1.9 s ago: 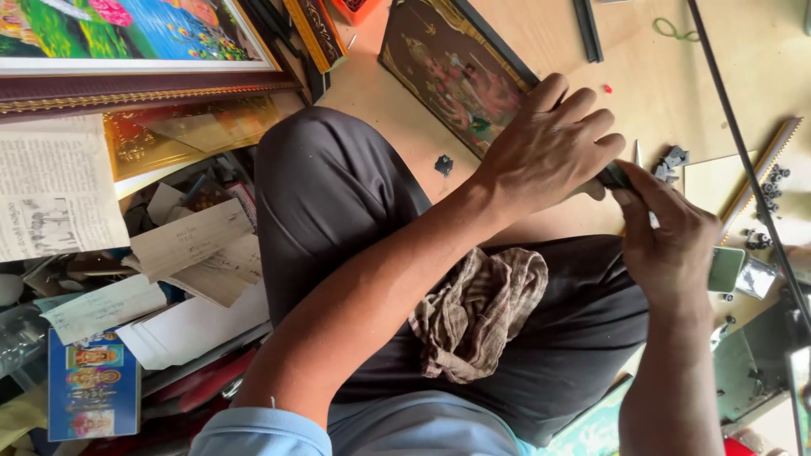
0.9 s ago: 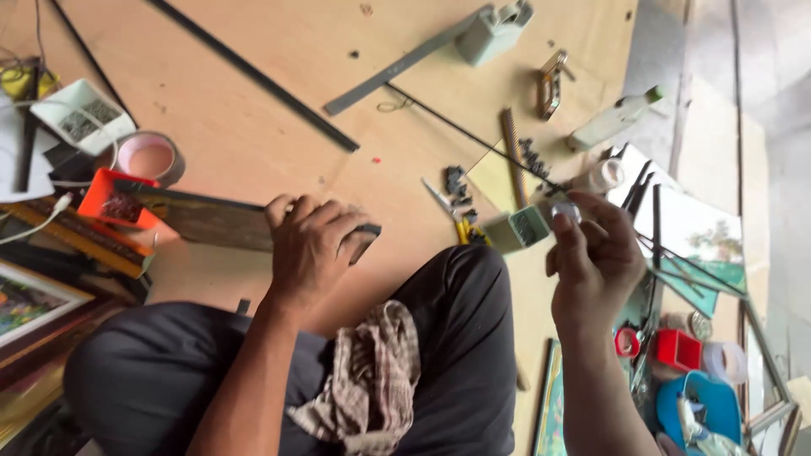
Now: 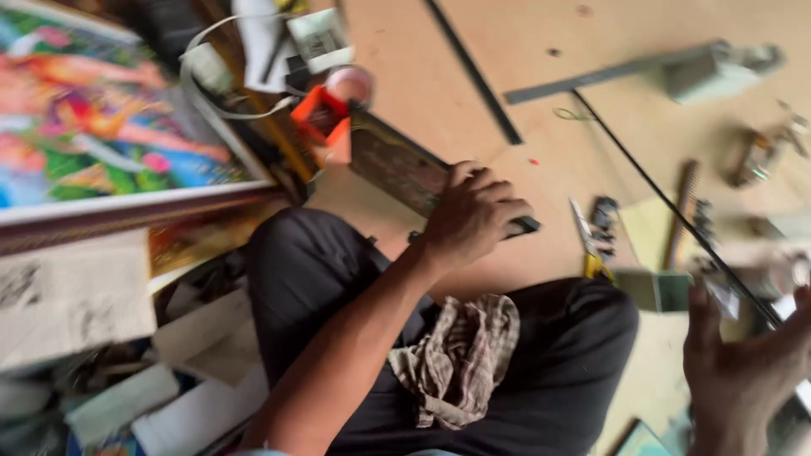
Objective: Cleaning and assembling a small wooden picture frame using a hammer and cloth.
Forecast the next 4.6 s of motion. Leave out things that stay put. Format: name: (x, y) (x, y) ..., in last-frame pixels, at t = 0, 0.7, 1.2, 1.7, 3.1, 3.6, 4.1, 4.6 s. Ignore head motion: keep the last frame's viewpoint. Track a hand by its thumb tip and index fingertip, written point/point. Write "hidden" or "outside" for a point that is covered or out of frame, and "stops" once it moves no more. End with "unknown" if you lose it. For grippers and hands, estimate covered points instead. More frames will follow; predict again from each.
small black-edged picture frame: (428, 180) (422, 175) (427, 171) (420, 180) (423, 190) (423, 178) (419, 177) (409, 181)
left hand: (510, 221)/(524, 210) (503, 205)/(517, 207) (505, 206)/(525, 205) (511, 234)/(518, 213) (535, 243)/(514, 222) (533, 233)/(514, 208) (527, 226)/(508, 204) (521, 232)/(502, 215)
right hand: (689, 286)/(804, 273) (670, 287)/(676, 292) (675, 293)/(680, 293) (690, 292)/(690, 283) (533, 238)/(536, 231) (540, 216)/(545, 211) (558, 230)/(559, 220) (523, 224)/(526, 217)

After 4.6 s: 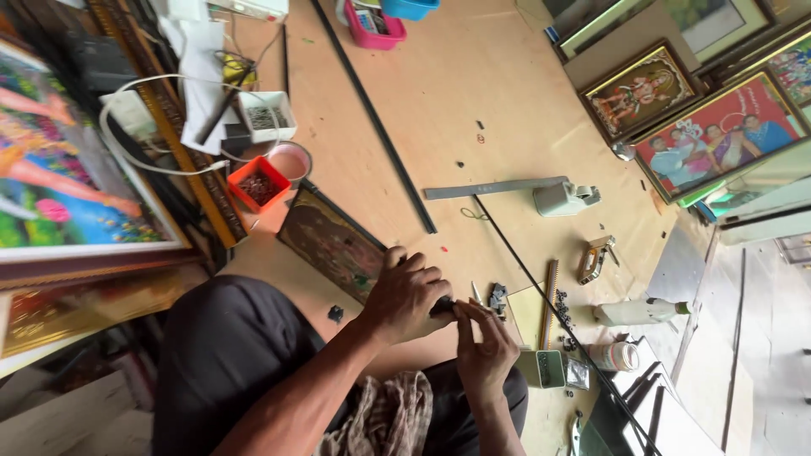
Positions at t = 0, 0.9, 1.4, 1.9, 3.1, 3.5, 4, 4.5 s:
small black-edged picture frame: (352, 256) (344, 256) (348, 254) (358, 245) (363, 250) (372, 245) (377, 262) (365, 264)
wooden-handled hammer: hidden hidden hidden hidden hidden (567, 381) (526, 329) (601, 360)
left hand: (458, 318)/(442, 299) (448, 319)/(434, 297) (449, 317)/(437, 293) (463, 315)/(450, 285) (464, 318)/(452, 293) (476, 315)/(459, 288) (479, 315)/(464, 283) (463, 319)/(448, 285)

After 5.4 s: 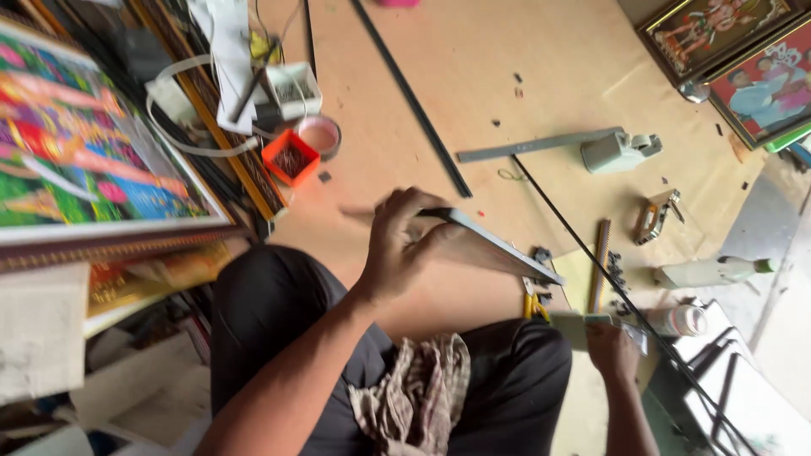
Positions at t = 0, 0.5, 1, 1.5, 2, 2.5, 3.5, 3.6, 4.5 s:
small black-edged picture frame: (471, 248) (511, 274) (528, 272) (510, 263) (485, 266) (503, 269) (528, 278) (523, 271) (501, 279)
wooden-handled hammer: hidden hidden hidden hidden hidden hidden (587, 404) (641, 397) (570, 287)
left hand: (465, 235)/(457, 220) (467, 252)/(465, 233) (457, 246)/(485, 238) (468, 239)/(473, 226) (468, 239)/(475, 230) (475, 244)/(475, 236) (481, 243)/(476, 241) stops
right hand: (590, 325)/(592, 324) (590, 337)/(591, 334) (631, 327)/(633, 325) (521, 245)/(528, 237) (483, 234)/(491, 233) (484, 258)/(481, 235) (578, 434)/(578, 429) (613, 434)/(608, 436) (608, 370)/(600, 342)

